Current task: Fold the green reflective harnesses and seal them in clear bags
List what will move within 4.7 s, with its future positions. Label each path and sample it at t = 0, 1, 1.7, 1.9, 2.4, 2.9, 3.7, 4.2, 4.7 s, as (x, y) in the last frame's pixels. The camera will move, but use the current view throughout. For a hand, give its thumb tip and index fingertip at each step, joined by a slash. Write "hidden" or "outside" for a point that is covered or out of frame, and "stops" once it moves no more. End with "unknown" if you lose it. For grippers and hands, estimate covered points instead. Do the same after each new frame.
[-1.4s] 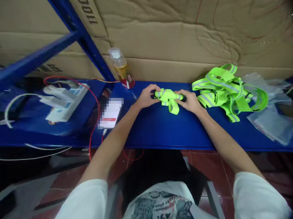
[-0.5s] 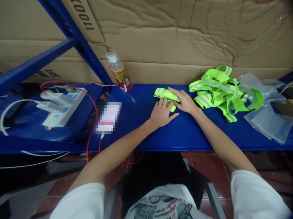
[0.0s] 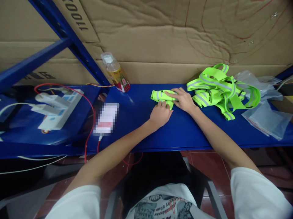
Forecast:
green reflective harness: (164, 97) (164, 100) (163, 103) (161, 105) (164, 105) (163, 107) (160, 98) stops
clear plastic zip bag: (268, 121) (268, 121) (268, 121) (268, 121) (268, 121) (268, 121) (261, 116) outside (179, 92)
left hand: (172, 111)/(167, 107) (161, 104)/(159, 95) (158, 110)/(153, 103) (162, 104)/(154, 101) (166, 105)/(164, 103) (168, 103)/(162, 103) (160, 95)/(155, 95) (161, 95)/(156, 96) (160, 94)/(156, 98)
right hand: (174, 99)/(164, 91) (167, 104)/(168, 96) (166, 108)/(165, 102) (167, 107)/(165, 105) (169, 109)/(173, 101) (166, 104)/(167, 103) (260, 109)/(273, 105) outside (173, 106)/(175, 92)

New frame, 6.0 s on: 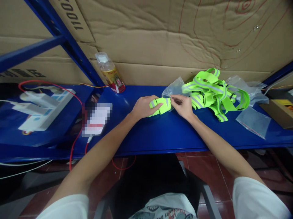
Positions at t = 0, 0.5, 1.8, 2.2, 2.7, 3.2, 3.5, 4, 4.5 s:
green reflective harness: (160, 106) (161, 104) (162, 98) (165, 98) (166, 96) (172, 90) (166, 96) (164, 96) (162, 96)
clear plastic zip bag: (174, 90) (179, 84) (169, 90) (170, 88) (171, 85) (177, 76) (164, 91) (163, 94) (162, 95)
left hand: (162, 103)/(159, 101) (163, 104)/(159, 92) (158, 93)/(152, 98) (158, 96)/(156, 97) (159, 93)/(154, 97) (160, 91)/(159, 97) (159, 102)/(156, 104) (162, 103)/(162, 96) (157, 102)/(158, 99)
right hand: (170, 99)/(167, 98) (169, 99)/(166, 97) (157, 103)/(155, 97) (160, 101)/(160, 96) (160, 103)/(161, 98) (162, 101)/(166, 98) (164, 100)/(173, 87) (165, 102)/(167, 98) (165, 103)/(164, 97)

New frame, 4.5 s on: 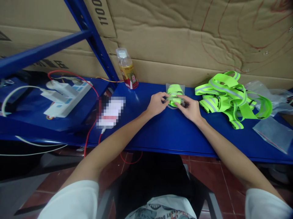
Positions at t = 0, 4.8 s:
right hand: (177, 103)/(176, 97) (185, 98)/(185, 90)

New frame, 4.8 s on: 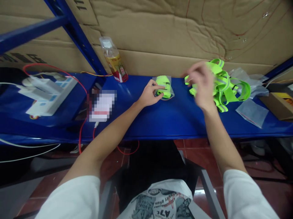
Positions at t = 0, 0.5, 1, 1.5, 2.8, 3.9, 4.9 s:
left hand: (162, 94)/(164, 88) (160, 93)/(163, 92) (161, 92)/(161, 92) (155, 94)/(158, 95) (154, 96)/(158, 95) (149, 96)/(152, 96) (151, 94)/(156, 92)
right hand: (174, 85)/(173, 78) (167, 94)/(168, 93) (165, 94)/(167, 95) (163, 99)/(164, 99) (168, 95)/(165, 96) (165, 94)/(164, 96) (167, 95)/(166, 97)

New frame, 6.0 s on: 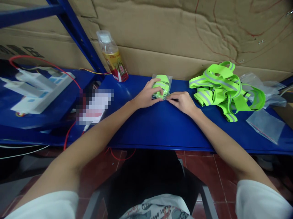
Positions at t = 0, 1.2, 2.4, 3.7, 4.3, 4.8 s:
left hand: (162, 99)/(161, 95) (161, 101)/(163, 96) (163, 98)/(163, 98) (149, 97)/(151, 100) stops

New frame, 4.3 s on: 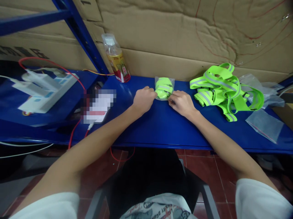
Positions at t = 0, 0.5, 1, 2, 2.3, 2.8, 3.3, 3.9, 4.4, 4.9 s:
left hand: (151, 96)/(152, 100) (151, 97)/(153, 100) (152, 98)/(155, 101) (150, 98)/(154, 100) (152, 97)/(156, 97) (152, 98)/(156, 98) (152, 98)/(156, 97) (159, 100)/(163, 95) (162, 96)/(162, 95) (162, 94)/(160, 85)
right hand: (171, 100)/(169, 103) (168, 99)/(168, 101) (168, 100)/(168, 102) (165, 101)/(163, 100) (163, 100)/(165, 100) (161, 103)/(161, 104) (161, 105)/(159, 100) (165, 100)/(163, 100) (166, 97)/(165, 98) (165, 96)/(163, 97)

